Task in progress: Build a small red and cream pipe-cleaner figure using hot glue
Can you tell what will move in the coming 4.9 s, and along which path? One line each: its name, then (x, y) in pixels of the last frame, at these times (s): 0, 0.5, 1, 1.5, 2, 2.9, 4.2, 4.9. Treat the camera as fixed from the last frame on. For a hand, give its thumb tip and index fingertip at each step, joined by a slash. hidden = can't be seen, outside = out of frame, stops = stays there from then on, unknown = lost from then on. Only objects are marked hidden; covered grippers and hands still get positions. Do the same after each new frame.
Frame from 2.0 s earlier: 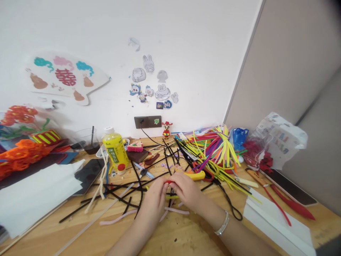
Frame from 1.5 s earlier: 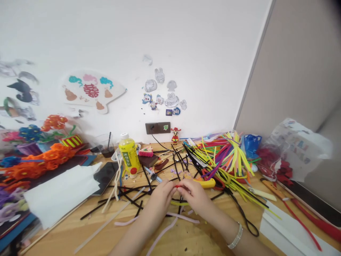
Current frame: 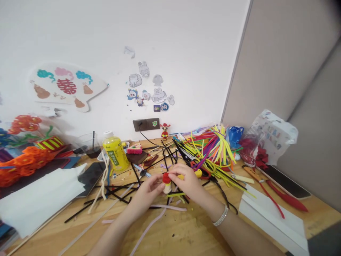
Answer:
red and cream pipe-cleaner figure: (167, 183) (167, 184) (165, 181) (160, 180) (154, 183) (149, 179) (151, 183) (156, 186)
small red pipe-cleaner coil: (166, 175) (167, 176) (167, 174) (169, 173) (167, 182) (159, 177) hidden hidden
yellow hot glue gun: (195, 174) (195, 174) (195, 174) (195, 174) (195, 174) (185, 159) (178, 165) (174, 167)
left hand: (167, 184)/(169, 178) (167, 185)/(168, 181) (165, 183)/(166, 178) (163, 183)/(164, 177) (166, 182)/(163, 186) (160, 178)/(158, 179) (157, 184)/(157, 185) (165, 185)/(160, 187)
right hand: (170, 174)/(167, 176) (170, 176)/(168, 180) (171, 175)/(169, 179) (173, 173)/(171, 177) (173, 180)/(170, 183) (184, 161)/(185, 162) (177, 166)/(178, 170) (176, 174)/(174, 165)

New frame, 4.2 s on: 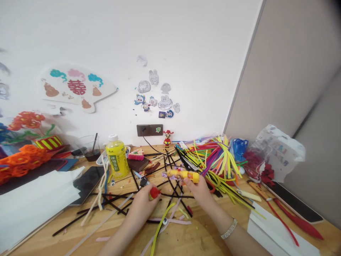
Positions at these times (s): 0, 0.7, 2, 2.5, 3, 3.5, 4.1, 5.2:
red and cream pipe-cleaner figure: (153, 193) (158, 197) hidden (160, 201) (160, 199) (161, 198) (161, 197) (164, 202)
yellow hot glue gun: (184, 176) (179, 178) (170, 180) (167, 183) (169, 185) (168, 184) stops
long translucent glue stick: (100, 226) (100, 226) (100, 226) (100, 226) (100, 226) outside (213, 202) (222, 222)
left hand: (159, 195)/(158, 196) (168, 197)/(163, 199) unknown
right hand: (183, 177)/(182, 181) (179, 185)/(178, 175) (173, 187)/(171, 182) (165, 214)/(158, 210) (80, 255)/outside (33, 248)/(32, 242) (213, 203)/(210, 202) (183, 193)/(177, 191)

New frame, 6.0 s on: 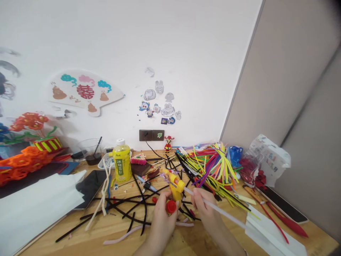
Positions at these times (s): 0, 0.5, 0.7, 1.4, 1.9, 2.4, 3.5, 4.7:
red and cream pipe-cleaner figure: (171, 207) (171, 205) (175, 210) (166, 191) (166, 190) (166, 191) (153, 184) (163, 198)
small red pipe-cleaner coil: (155, 200) (155, 200) (155, 200) (155, 200) (155, 200) (155, 200) (155, 200) (172, 203)
yellow hot glue gun: (176, 183) (176, 182) (181, 183) (191, 183) (190, 182) (189, 182) (190, 185) (193, 194)
long translucent glue stick: (221, 212) (222, 204) (228, 209) (230, 181) (228, 179) (227, 178) (232, 217) (205, 235)
left hand: (178, 202)/(176, 196) (177, 202)/(177, 194) (180, 205)/(180, 196) (169, 193)/(169, 188) (169, 192)/(169, 184) (168, 193)/(168, 186) (157, 185)/(156, 179) (174, 202)/(170, 202)
right hand: (194, 189)/(197, 207) (178, 197)/(178, 189) (177, 191)/(174, 187) (191, 183)/(190, 191) (190, 182)/(190, 189) (189, 182)/(190, 190) (189, 187)/(190, 187) (177, 201)/(174, 202)

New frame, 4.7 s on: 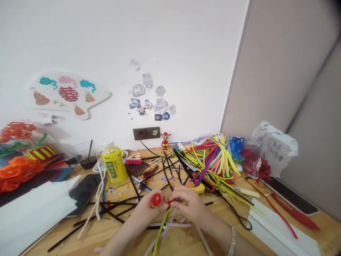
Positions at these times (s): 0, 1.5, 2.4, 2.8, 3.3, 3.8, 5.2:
red and cream pipe-cleaner figure: (156, 201) (173, 199) (174, 199) (174, 200) (176, 199) (176, 201) (170, 194)
small red pipe-cleaner coil: (169, 203) (175, 192) (177, 194) (176, 195) (177, 195) (177, 197) (170, 188)
left hand: (169, 204)/(164, 204) (176, 206)/(177, 197) (177, 205)/(177, 201) (177, 206)/(177, 202) (179, 206)/(179, 202) (179, 207)/(179, 204) (173, 199)/(170, 202)
right hand: (170, 203)/(168, 204) (178, 190)/(178, 193) (179, 189)/(180, 194) (179, 192)/(180, 195) (182, 199)/(177, 192) (181, 200)/(177, 196) (172, 195)/(173, 198)

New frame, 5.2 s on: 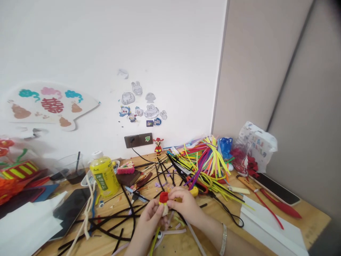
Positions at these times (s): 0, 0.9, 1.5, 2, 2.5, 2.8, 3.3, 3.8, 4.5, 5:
red and cream pipe-cleaner figure: (164, 201) (161, 199) (128, 200) (133, 203) (127, 204) (120, 203) (99, 206) (101, 211) (135, 218) (139, 219)
small red pipe-cleaner coil: (164, 195) (161, 192) (130, 193) (134, 196) (128, 198) (120, 196) (102, 203) (104, 207) (134, 213) (140, 214)
yellow pipe cleaner: (155, 240) (155, 240) (155, 240) (152, 245) (146, 235) (142, 219) (151, 219) (151, 221) (156, 227) hidden
left hand: (166, 206)/(164, 209) (163, 202)/(163, 203) (137, 197)/(132, 203) (142, 203)/(139, 205) (139, 200)/(134, 206) (134, 198)/(129, 203) (101, 211)/(100, 209) (99, 218)/(98, 217) (154, 216)/(149, 219) (158, 218)/(152, 222)
right hand: (165, 202)/(167, 205) (169, 196)/(169, 197) (173, 192)/(174, 199) (165, 220)/(165, 222) (166, 210)/(165, 214) (172, 197)/(170, 202) (177, 193)/(175, 196) (175, 196)/(171, 199) (156, 228)/(156, 221) (158, 227)/(158, 228)

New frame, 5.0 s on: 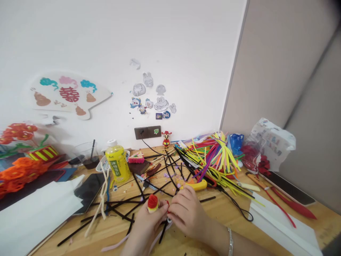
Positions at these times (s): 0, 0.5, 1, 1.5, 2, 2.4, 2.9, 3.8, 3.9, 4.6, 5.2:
red and cream pipe-cleaner figure: (153, 203) (154, 205) (153, 205) (154, 204) (156, 207) (154, 203) (156, 205) (163, 213) (162, 213) (163, 213) (162, 217)
small red pipe-cleaner coil: (153, 199) (155, 200) (153, 201) (154, 200) (157, 203) (155, 199) (157, 201) (165, 211) (164, 212) (165, 211) (164, 216)
short red pipe-cleaner piece: (167, 205) (168, 205) (168, 205) (168, 206) (169, 208) (168, 209) (169, 212) hidden hidden (172, 202) (173, 201)
left hand: (170, 204)/(164, 207) (171, 205)/(166, 211) (171, 206)/(163, 208) (171, 204)/(162, 208) (170, 206)/(163, 211) (168, 206)/(162, 210) (170, 208)/(163, 211) (171, 211)/(166, 216) (171, 210)/(166, 215) (169, 208)/(171, 201) (172, 210)/(174, 205)
right hand: (170, 212)/(170, 214) (170, 211)/(170, 217) (169, 211)/(171, 216) (170, 202)/(174, 207) (170, 203)/(173, 210) (170, 209)/(171, 214) (173, 209)/(172, 215) (172, 206)/(177, 214) (172, 207)/(177, 215) (172, 200)/(175, 209) (172, 202)/(176, 213)

